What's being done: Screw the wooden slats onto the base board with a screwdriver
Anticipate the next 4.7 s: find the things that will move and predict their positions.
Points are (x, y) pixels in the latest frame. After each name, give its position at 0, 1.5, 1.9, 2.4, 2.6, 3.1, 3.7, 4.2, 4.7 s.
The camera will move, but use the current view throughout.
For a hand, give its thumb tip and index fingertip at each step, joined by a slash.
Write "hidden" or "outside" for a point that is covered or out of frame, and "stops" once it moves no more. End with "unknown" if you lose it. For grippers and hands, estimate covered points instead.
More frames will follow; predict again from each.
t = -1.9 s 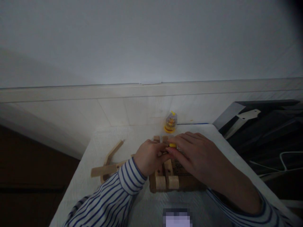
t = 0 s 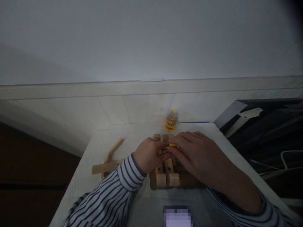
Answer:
left hand: (172, 154)/(171, 152) (158, 144)/(163, 140) (163, 146)/(166, 142) (173, 153)/(173, 148) (172, 151)/(172, 150) (172, 151)/(171, 153) (172, 151)/(170, 156) (172, 153)/(173, 150) (170, 152)/(170, 153)
right hand: (172, 149)/(172, 148) (177, 149)/(170, 146) (183, 147)/(171, 144) (174, 148)/(167, 147) (174, 148)/(165, 145) (173, 147)/(166, 146) (171, 149)/(170, 149) (172, 147)/(169, 147) (173, 147)/(164, 139)

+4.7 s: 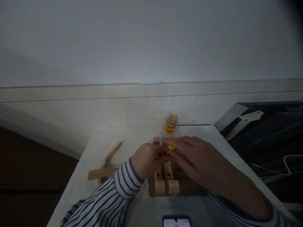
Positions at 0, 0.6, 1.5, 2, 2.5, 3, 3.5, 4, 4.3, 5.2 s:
right hand: (172, 153)/(163, 143) (172, 153)/(165, 149) (170, 154)/(166, 150) (169, 155)/(164, 147) (171, 155)/(164, 149) (171, 153)/(165, 148) (170, 153)/(166, 149) (170, 153)/(167, 149) (169, 154)/(170, 152) (172, 154)/(166, 145)

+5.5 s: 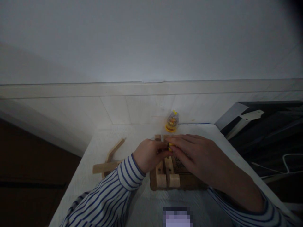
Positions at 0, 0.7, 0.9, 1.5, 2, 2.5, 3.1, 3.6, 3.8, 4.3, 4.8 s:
right hand: (174, 149)/(166, 142) (174, 149)/(170, 145) (174, 149)/(171, 147) (172, 149)/(172, 147) (175, 150)/(167, 143) (174, 149)/(167, 143) (173, 149)/(167, 144) (171, 149)/(170, 145) (171, 149)/(170, 146) (170, 149)/(171, 147) (171, 149)/(169, 143)

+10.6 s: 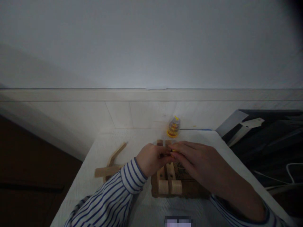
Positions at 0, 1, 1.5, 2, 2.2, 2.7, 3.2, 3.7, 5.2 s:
right hand: (177, 155)/(171, 153) (173, 153)/(175, 152) (178, 156)/(166, 148) (177, 155)/(168, 149) (175, 155)/(169, 149) (174, 155)/(174, 152) (174, 153)/(173, 151) (178, 154)/(167, 148) (174, 154)/(173, 154)

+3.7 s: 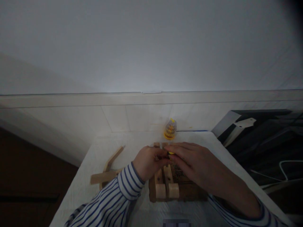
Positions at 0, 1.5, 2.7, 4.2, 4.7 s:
right hand: (174, 157)/(163, 151) (170, 157)/(169, 157) (171, 158)/(166, 152) (172, 158)/(163, 150) (171, 158)/(168, 154)

